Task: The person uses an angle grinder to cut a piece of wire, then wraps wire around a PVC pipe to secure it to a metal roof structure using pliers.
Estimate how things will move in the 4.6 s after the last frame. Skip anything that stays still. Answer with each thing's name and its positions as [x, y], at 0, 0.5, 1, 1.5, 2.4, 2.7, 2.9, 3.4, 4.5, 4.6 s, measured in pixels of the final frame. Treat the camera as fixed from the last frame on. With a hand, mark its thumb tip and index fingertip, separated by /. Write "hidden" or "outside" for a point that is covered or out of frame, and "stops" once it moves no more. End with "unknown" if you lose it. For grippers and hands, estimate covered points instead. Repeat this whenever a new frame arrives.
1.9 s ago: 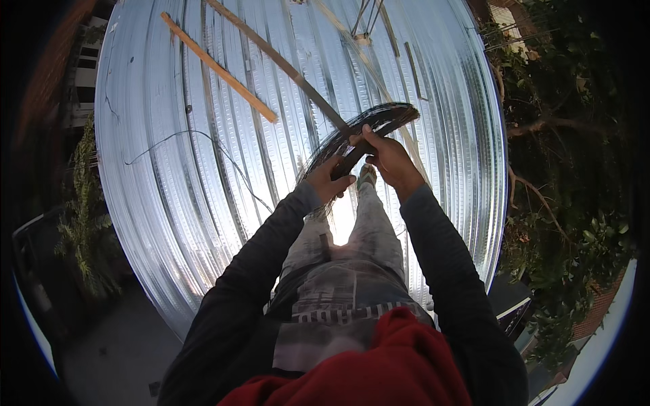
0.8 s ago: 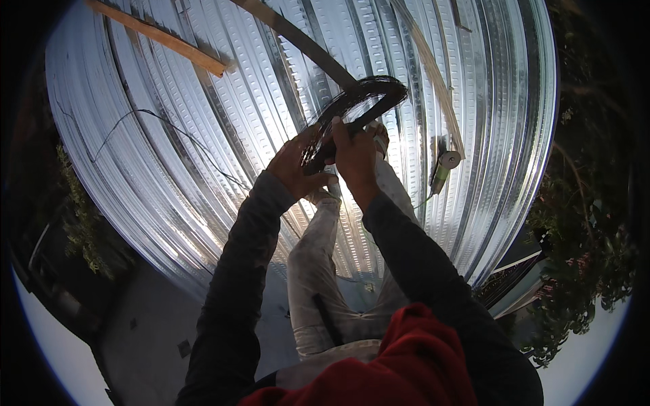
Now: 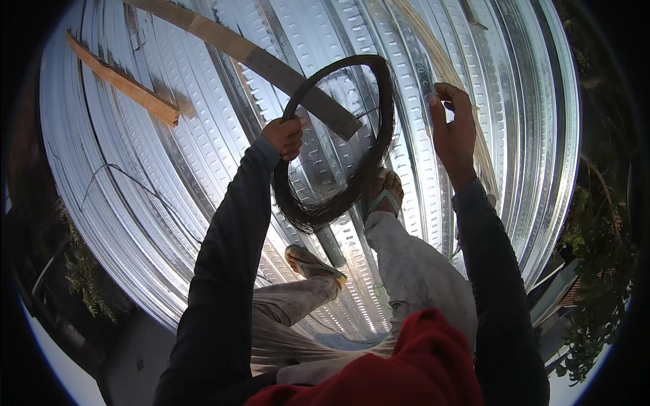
coil of dark wire: [335, 142] [335, 113] [340, 118] [340, 118] [340, 118] [340, 118] [350, 118] [352, 116] [354, 110] [355, 110]
green angle grinder: [488, 212] [485, 202] [519, 227] [296, 131] [438, 148] [415, 130] [432, 135] [362, 117] [313, 113] [315, 111]
left hand: [302, 118]/[285, 132] [309, 100]/[288, 95] [447, 230]/[445, 185] [423, 169]/[410, 120] [411, 168]/[411, 162] [407, 168]/[407, 163] [301, 106]/[281, 102] [301, 96]/[306, 113] [301, 96]/[305, 104] [301, 96]/[305, 104]
right hand: [426, 99]/[439, 83] [467, 206]/[482, 208] [503, 196]/[488, 163] [393, 75]/[376, 64] [466, 101]/[457, 97] [453, 86]/[444, 85] [455, 104]/[449, 98] [395, 98]/[401, 75] [354, 94]/[371, 66] [356, 95]/[374, 68]

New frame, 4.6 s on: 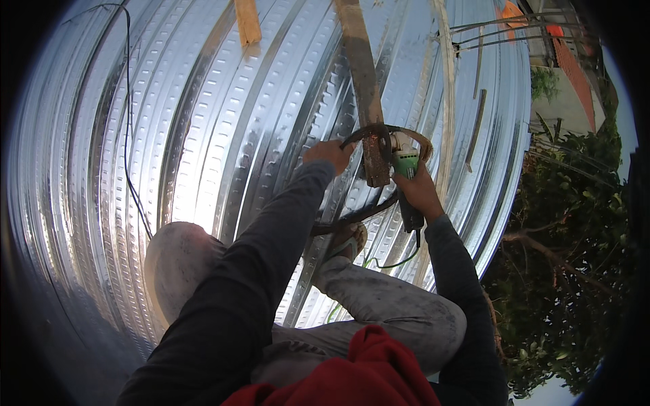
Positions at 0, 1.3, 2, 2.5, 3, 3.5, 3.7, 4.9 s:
green angle grinder: [406, 171] [404, 174] [401, 170] [399, 159] [400, 167] stops
right hand: [396, 174]/[412, 164] [392, 177]/[408, 168] [390, 174]/[406, 165] [389, 160]/[405, 152] [388, 170]/[404, 161] stops

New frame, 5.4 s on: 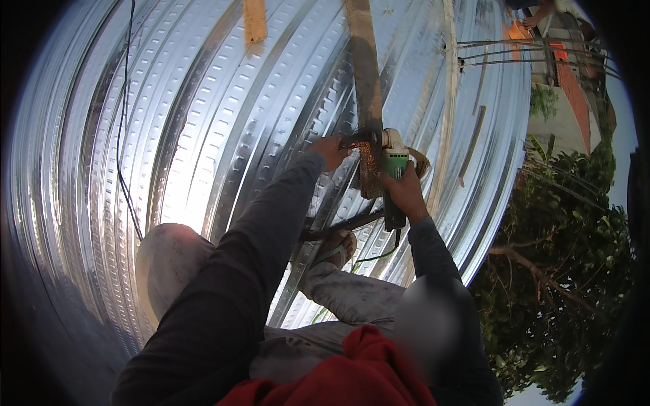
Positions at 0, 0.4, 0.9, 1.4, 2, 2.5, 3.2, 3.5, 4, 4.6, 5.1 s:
coil of dark wire: [362, 187] [362, 189] [361, 187] [360, 186] [361, 187] [362, 185] [348, 183] stops
green angle grinder: [394, 173] [395, 185] [394, 173] [392, 172] [395, 184] [388, 182] [425, 203] [458, 224] [467, 272] [451, 280] [453, 281]
left hand: [351, 151]/[343, 146] [350, 149]/[340, 151] [350, 147]/[341, 150] [349, 147]/[339, 149] [351, 144]/[339, 144] [351, 144]/[340, 142] [349, 140]/[331, 123] [401, 239]/[381, 229] [396, 266]/[389, 259] [375, 251]/[379, 236] [393, 289]/[390, 267]
right hand: [383, 174]/[400, 166] [382, 188]/[399, 180] [382, 176]/[398, 168] [381, 176]/[398, 168] [382, 186]/[397, 181] [377, 185]/[393, 179] [432, 194]/[417, 192] [440, 209]/[432, 207] [438, 249]/[438, 248] [428, 250]/[424, 248] [412, 258]/[415, 253]

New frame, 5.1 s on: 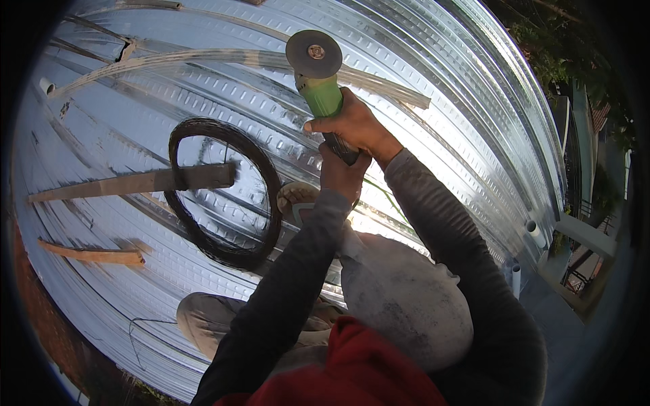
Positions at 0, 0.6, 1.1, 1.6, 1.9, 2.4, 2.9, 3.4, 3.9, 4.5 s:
coil of dark wire: [223, 193] [225, 190] [229, 186] [231, 186] [208, 204] [233, 200] [260, 212] [249, 170] [143, 225] outside
green angle grinder: [324, 97] [339, 135] [341, 134] [343, 133] [345, 134] [352, 126] [345, 131] stops
left hand: [370, 155]/[343, 143] [274, 260]/[264, 234] [281, 254]/[260, 217] [275, 256]/[272, 246] [241, 285]/[231, 276] [291, 281]/[281, 275] [319, 281]/[313, 272] [273, 197]/[276, 191] [185, 280]/[201, 282] unknown
right hand: [314, 128]/[332, 99] [350, 159]/[352, 128] [352, 157]/[356, 127] [360, 160]/[364, 130] [359, 160]/[365, 130] [359, 161]/[363, 130] [319, 152]/[313, 169] [265, 93]/[268, 103] [81, 154]/[110, 173] unknown

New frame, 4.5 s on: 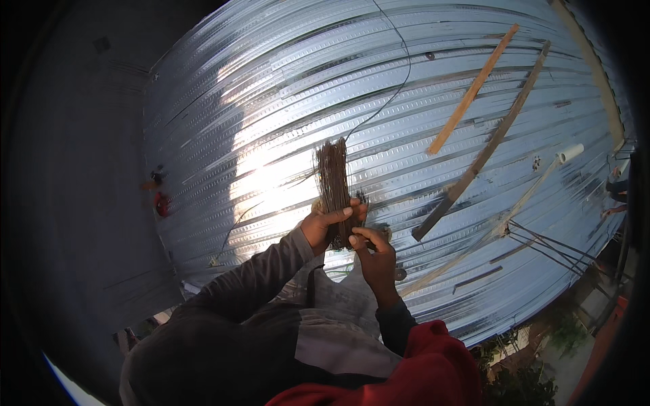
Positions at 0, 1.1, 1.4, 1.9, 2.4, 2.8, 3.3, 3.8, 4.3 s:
coil of dark wire: [335, 191] [139, 250] [123, 255] [117, 265] [140, 268] [127, 274] [103, 284] [103, 296] [111, 305]
left hand: [351, 208]/[359, 199] [138, 239]/[144, 234] [121, 250]/[127, 244] [124, 264]/[126, 254] [142, 280]/[138, 270] [126, 281]/[129, 275] [103, 295]/[105, 282] [104, 305]/[103, 300] [118, 325]/[120, 320]
right hand: [353, 238]/[360, 227] [138, 235]/[142, 234] [117, 243]/[122, 242] [102, 253]/[105, 253] [96, 257]/[98, 258] [92, 252]/[96, 252] [118, 287]/[116, 288] [113, 286]/[114, 290] [104, 291]/[109, 291]

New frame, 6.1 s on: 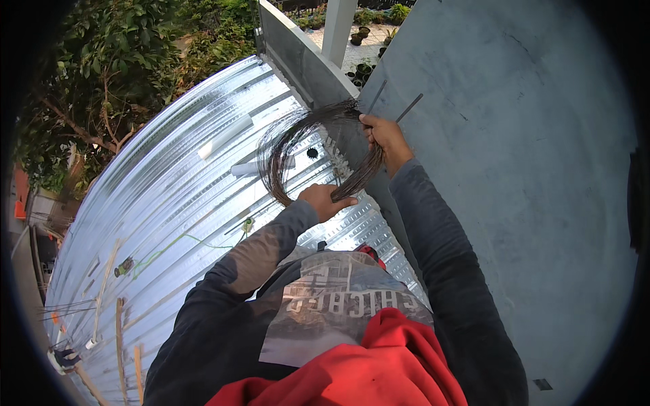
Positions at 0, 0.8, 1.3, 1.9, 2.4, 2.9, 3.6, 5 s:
coil of dark wire: [320, 154] [304, 198] [290, 179] [264, 227] [300, 165] [310, 155] [349, 160] [308, 186]
left hand: [357, 204]/[336, 202] [291, 197]/[274, 198] [260, 157]/[246, 161] [246, 205]/[237, 202] [256, 174]/[250, 198] [241, 123]/[262, 128] [343, 205]/[344, 196] [315, 151]/[317, 147]
right hand: [360, 115]/[363, 126] [346, 206]/[354, 168] [326, 165]/[324, 163] [301, 218]/[308, 220] [337, 170]/[354, 133] [354, 135]/[362, 133] [408, 148]/[404, 145] [327, 203]/[323, 195]

